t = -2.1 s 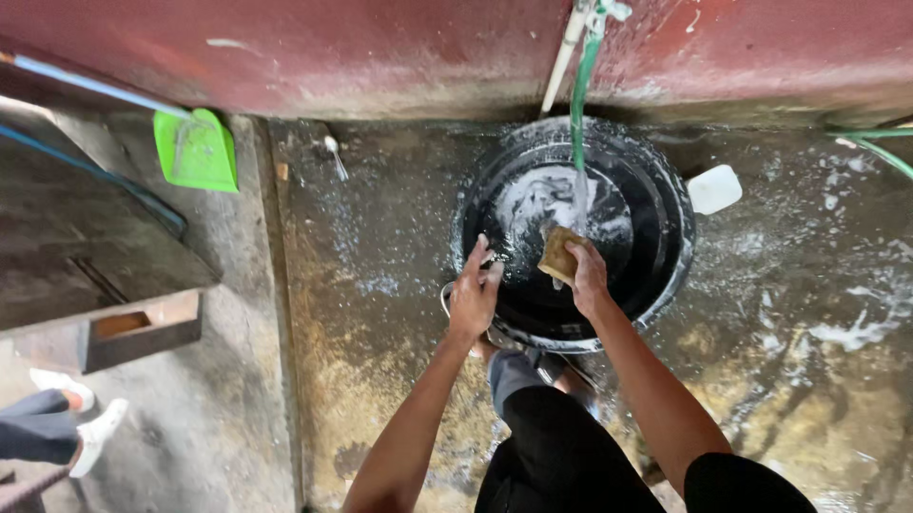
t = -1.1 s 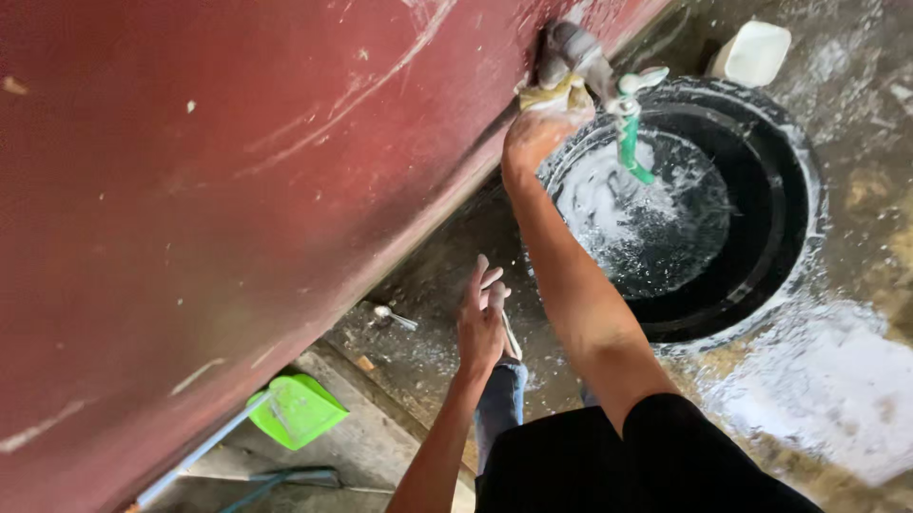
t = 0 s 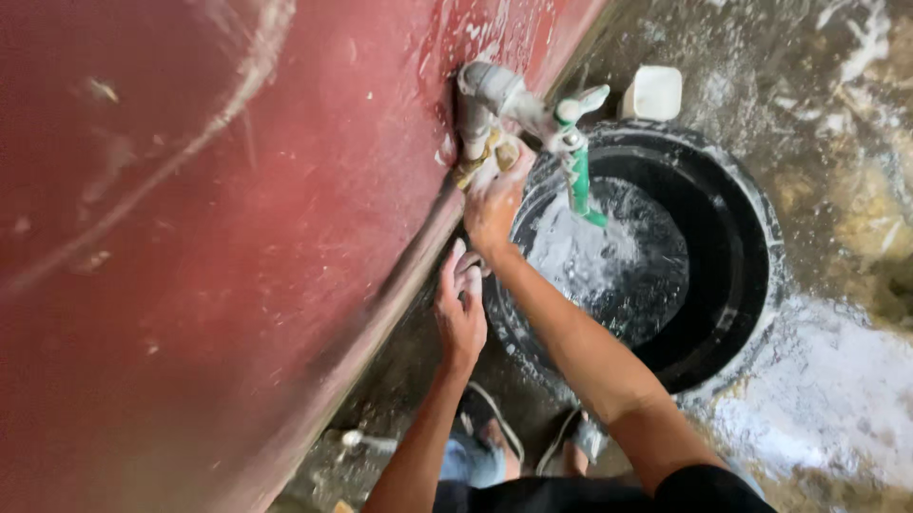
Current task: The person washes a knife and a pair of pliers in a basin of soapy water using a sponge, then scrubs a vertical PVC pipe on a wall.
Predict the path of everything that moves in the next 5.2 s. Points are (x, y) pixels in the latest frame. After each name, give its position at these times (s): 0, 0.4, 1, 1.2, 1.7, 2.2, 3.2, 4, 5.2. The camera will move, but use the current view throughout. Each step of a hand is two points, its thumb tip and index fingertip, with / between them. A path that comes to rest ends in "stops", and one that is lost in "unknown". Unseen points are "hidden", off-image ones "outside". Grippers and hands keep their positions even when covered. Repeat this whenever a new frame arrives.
yellow sponge: (485, 157) (487, 202) (465, 214) (451, 213) (448, 235) (463, 201) (482, 185) (484, 211) (570, 225)
left hand: (473, 277)/(460, 248) (474, 245)/(462, 221) (464, 248)/(450, 224) (469, 244)/(455, 217) (466, 241)/(456, 217) (459, 239)/(449, 218) (451, 252)/(448, 228) (458, 247)/(456, 226) (539, 208)/(566, 178)
right hand: (490, 157)/(511, 140) (488, 198)/(508, 189) (472, 203)/(464, 205) (457, 203)/(459, 219) (449, 221)/(442, 223) (460, 203)/(475, 197) (479, 183)/(491, 168) (475, 214)/(484, 205) (550, 208)/(600, 203)

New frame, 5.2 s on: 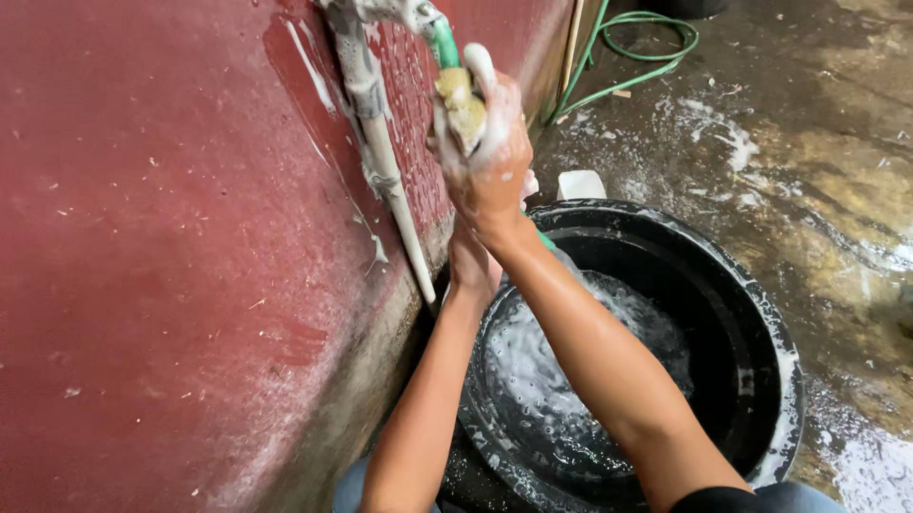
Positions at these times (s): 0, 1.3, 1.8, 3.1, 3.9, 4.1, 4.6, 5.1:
yellow sponge: (461, 108) (494, 226) (487, 245) (449, 436) (434, 273) (408, 195) (398, 191) (552, 403)
left hand: (464, 198)/(487, 170) (507, 245)/(509, 230) (496, 247)/(499, 236) (431, 303)/(432, 293) (407, 302)/(404, 286) (393, 300)/(385, 282) (403, 299)/(400, 285) (481, 318)/(482, 309)
right hand: (436, 98)/(474, 48) (503, 226)/(510, 204) (496, 242)/(507, 216) (468, 412)/(457, 397) (433, 252)/(428, 260) (413, 183)/(411, 178) (392, 196)/(397, 184) (552, 382)/(557, 384)

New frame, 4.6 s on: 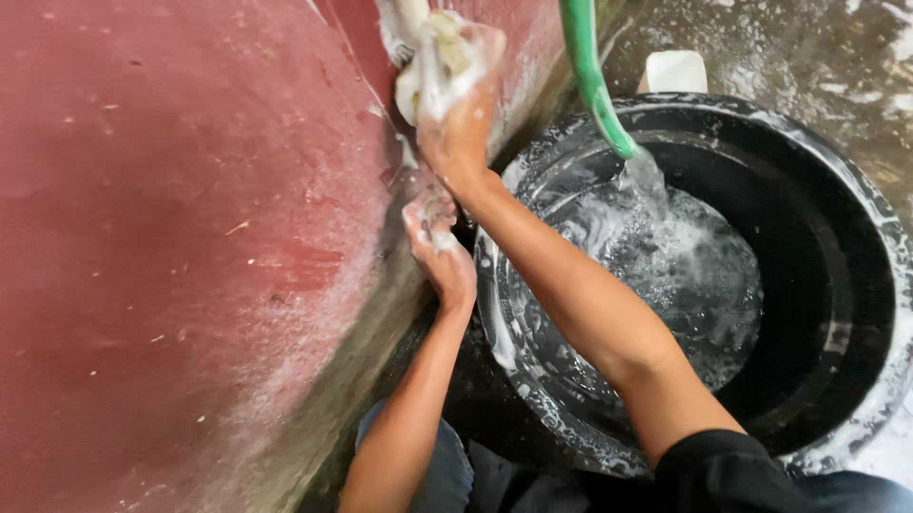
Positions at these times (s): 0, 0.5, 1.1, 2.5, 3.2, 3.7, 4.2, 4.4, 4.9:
yellow sponge: (437, 63) (581, 319) (631, 311) (572, 270) (609, 328) (695, 240) (671, 77) stops
left hand: (434, 212)/(432, 193) (526, 236)/(528, 224) (580, 304)/(572, 294) (593, 244)/(614, 250) (608, 269)/(610, 279) (582, 346)/(577, 349) (861, 369)/(815, 364) outside outside
right hand: (425, 70)/(432, 51) (595, 305)/(599, 307) (655, 305)/(665, 295) (637, 235)/(625, 236) (707, 256)/(682, 263) outside/(874, 141) outside outside unknown

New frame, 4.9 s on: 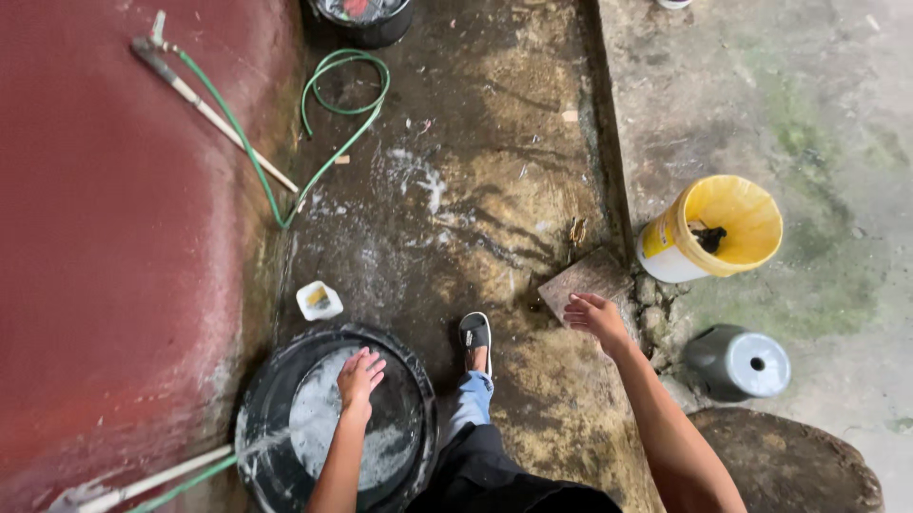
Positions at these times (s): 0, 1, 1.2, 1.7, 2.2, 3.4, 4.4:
left hand: (367, 351)/(369, 344) (508, 50)/(507, 57) outside/(540, 9) outside outside outside outside
right hand: (573, 296)/(568, 296) (658, 76)/(654, 82) (694, 38)/(690, 45) (766, 19)/(761, 31) (809, 25)/(802, 35) outside outside

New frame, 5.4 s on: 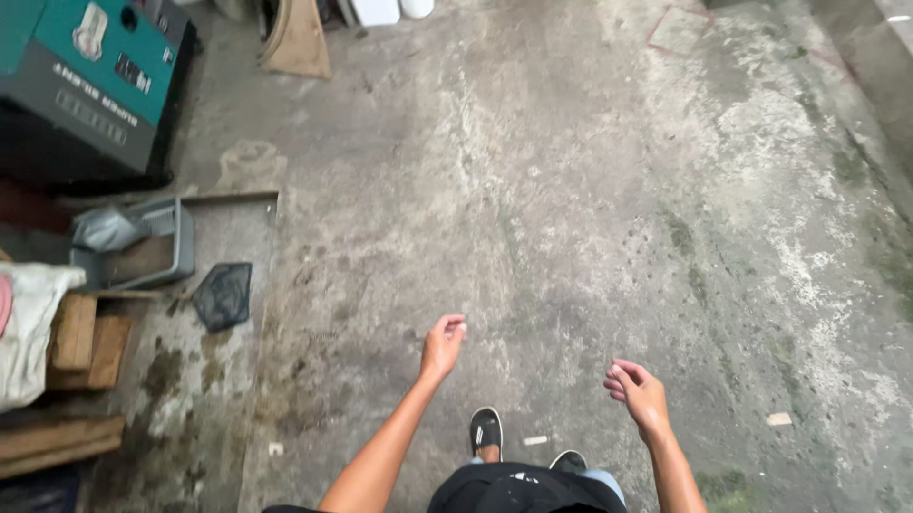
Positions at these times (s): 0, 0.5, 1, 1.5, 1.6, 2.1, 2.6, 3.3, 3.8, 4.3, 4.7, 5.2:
left hand: (462, 327)/(461, 319) (644, 337)/(643, 330) (863, 376)/(856, 370) outside outside outside outside outside outside outside outside unknown
right hand: (616, 365)/(613, 359) (780, 436)/(774, 428) outside outside outside outside outside outside outside outside outside unknown

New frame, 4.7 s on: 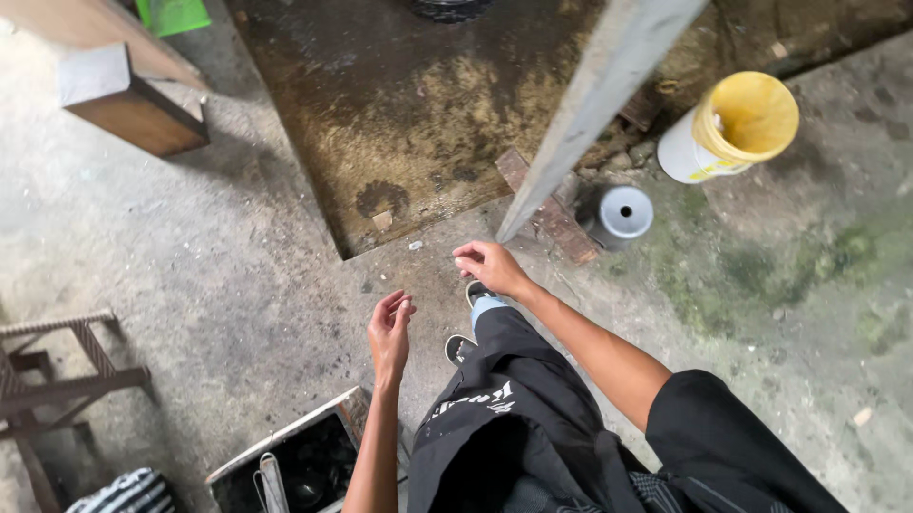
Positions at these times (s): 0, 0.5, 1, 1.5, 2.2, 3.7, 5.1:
brown woven-pattern plastic stool: (50, 379) (50, 379) (50, 379) (50, 379) (50, 379) (68, 429) (67, 436)
left hand: (404, 302)/(401, 291) (285, 270)/(283, 266) (182, 294)/(181, 295) (30, 326)/(34, 328) outside (44, 468)/(75, 476) outside
right hand: (459, 261)/(455, 256) (337, 199)/(336, 199) (168, 209)/(172, 212) (11, 249)/(23, 252) outside (21, 402)/(21, 400) outside

